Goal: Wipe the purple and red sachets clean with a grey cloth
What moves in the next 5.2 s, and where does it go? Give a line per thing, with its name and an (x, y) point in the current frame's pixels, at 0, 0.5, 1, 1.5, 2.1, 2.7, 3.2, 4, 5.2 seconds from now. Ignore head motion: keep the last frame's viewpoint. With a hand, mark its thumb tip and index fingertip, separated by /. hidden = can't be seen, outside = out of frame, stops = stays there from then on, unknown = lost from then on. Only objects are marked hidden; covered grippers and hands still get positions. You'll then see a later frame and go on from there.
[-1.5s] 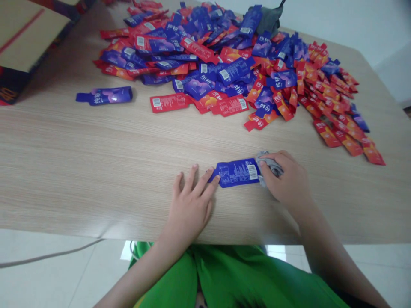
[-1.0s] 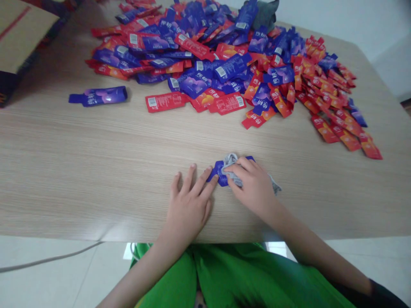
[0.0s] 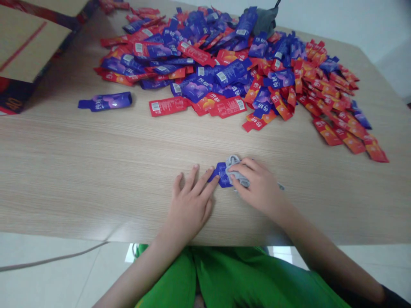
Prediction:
grey cloth: (238, 173) (252, 143) (255, 146) (257, 140) (258, 143) (270, 144) (272, 146) (272, 145) (251, 138)
purple sachet: (230, 174) (231, 143) (227, 143) (233, 143) (232, 143) (231, 129) (231, 127) (232, 131) (225, 129)
left hand: (210, 195)/(218, 177) (217, 166)/(219, 146) (217, 167)/(224, 152) (217, 167)/(224, 153) (227, 167)/(222, 150) (230, 145)/(224, 129) (225, 150)/(222, 133) (219, 145)/(225, 133) (214, 150)/(213, 138)
right hand: (234, 177)/(229, 172) (240, 139)/(235, 134) (231, 146)/(228, 144) (250, 138)/(247, 135) (248, 141)/(246, 139) (245, 128)/(242, 124) (243, 130)/(240, 125) (243, 132)/(239, 124) (218, 136)/(210, 130)

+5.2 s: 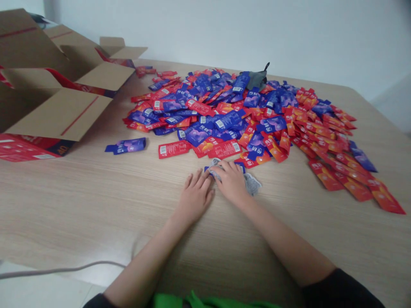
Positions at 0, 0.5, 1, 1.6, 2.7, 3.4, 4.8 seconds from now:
grey cloth: (247, 181) (250, 169) (259, 180) (244, 172) (237, 167) (269, 174) (269, 189)
purple sachet: (223, 170) (228, 169) (225, 170) (212, 170) hidden (228, 171) (263, 84)
left hand: (212, 191)/(212, 178) (215, 189)/(216, 174) (215, 188)/(217, 174) (215, 189)/(216, 176) (215, 190)/(217, 177) (214, 189)/(216, 177) (200, 191)/(210, 187)
right hand: (216, 177)/(210, 171) (245, 167)/(242, 163) (235, 173)/(231, 167) (215, 169)/(212, 160) (215, 170)/(208, 160) (271, 181)/(268, 175) (253, 89)/(259, 86)

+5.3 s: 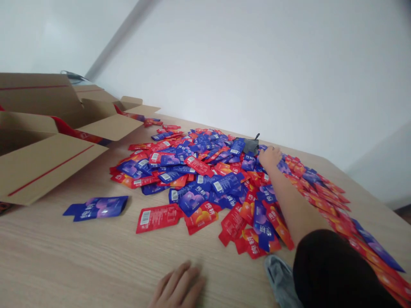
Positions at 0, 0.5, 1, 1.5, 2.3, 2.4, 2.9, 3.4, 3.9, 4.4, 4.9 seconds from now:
grey cloth: (281, 281) (281, 281) (281, 281) (281, 281) (248, 264) (250, 266) (281, 285) outside outside stops
purple sachet: hidden (251, 156) (236, 299) outside (241, 265) (241, 264) (229, 271) (244, 302) (248, 290) stops
bunch of red and purple sachets: (256, 228) (256, 228) (256, 228) (256, 228) (256, 228) (256, 228) (256, 228) (256, 228) (265, 223) (259, 194) (261, 202)
right hand: (258, 152)/(264, 149) (249, 151)/(251, 147) (218, 264)/(233, 287) (253, 284)/(248, 260) (212, 278)/(199, 255) (205, 280)/(200, 254) (245, 267)/(235, 242) outside/(211, 290) (252, 245)/(264, 214) (234, 202)/(251, 184) (245, 215)/(250, 190)

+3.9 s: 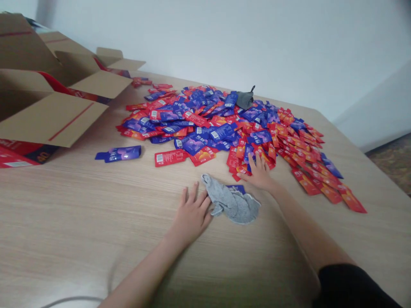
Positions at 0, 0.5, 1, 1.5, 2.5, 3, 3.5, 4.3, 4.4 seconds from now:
grey cloth: (232, 202) (232, 202) (232, 202) (230, 197) (251, 201) (246, 205) (249, 204) (257, 199) (255, 198)
purple sachet: (234, 190) (234, 191) (234, 190) (221, 197) (232, 194) (237, 192) (231, 194) stops
bunch of red and purple sachets: (249, 158) (247, 140) (247, 142) (252, 154) stops
right hand: (238, 172)/(249, 153) (226, 148)/(241, 134) (234, 151)/(238, 133) (225, 193)/(220, 187) (249, 189)/(246, 184) (221, 198)/(215, 190) (247, 194)/(243, 190) (253, 188)/(253, 189) (251, 186)/(249, 185)

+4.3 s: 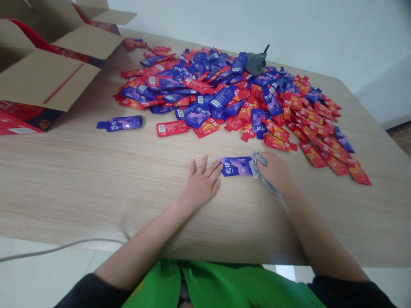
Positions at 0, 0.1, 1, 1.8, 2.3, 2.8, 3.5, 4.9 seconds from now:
grey cloth: (259, 169) (257, 167) (257, 171) (252, 175) (235, 166) (252, 169) (246, 176) (251, 179)
purple sachet: (236, 166) (236, 165) (236, 165) (230, 164) (226, 163) (233, 165) (233, 165) (233, 171)
right hand: (256, 158)/(255, 160) (254, 156)/(253, 156) (256, 163)/(254, 163) (250, 167)/(249, 167) (227, 160)/(224, 159) (251, 159)/(249, 160) (240, 167)/(237, 164) (240, 177)/(239, 163)

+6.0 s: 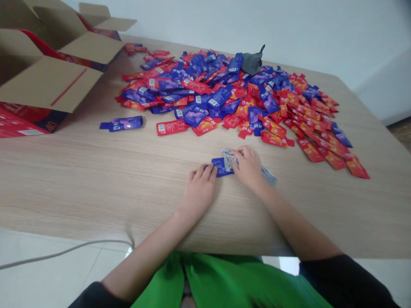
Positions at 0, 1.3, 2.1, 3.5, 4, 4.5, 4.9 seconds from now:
grey cloth: (250, 168) (253, 154) (259, 154) (247, 150) (260, 153) (259, 164) (265, 162)
purple sachet: (223, 166) (224, 151) (231, 141) (227, 143) (235, 145) (239, 151) (242, 153)
left hand: (211, 180)/(217, 170) (217, 161)/(220, 155) (224, 147)/(223, 138) (224, 158)/(222, 149) (223, 160)/(225, 149) (228, 167)/(230, 159) (225, 167)/(231, 158)
right hand: (232, 160)/(229, 156) (231, 144)/(230, 138) (238, 139)/(237, 134) (225, 145)/(220, 139) (251, 145)/(248, 141) (237, 160)/(231, 155) (257, 155)/(253, 151)

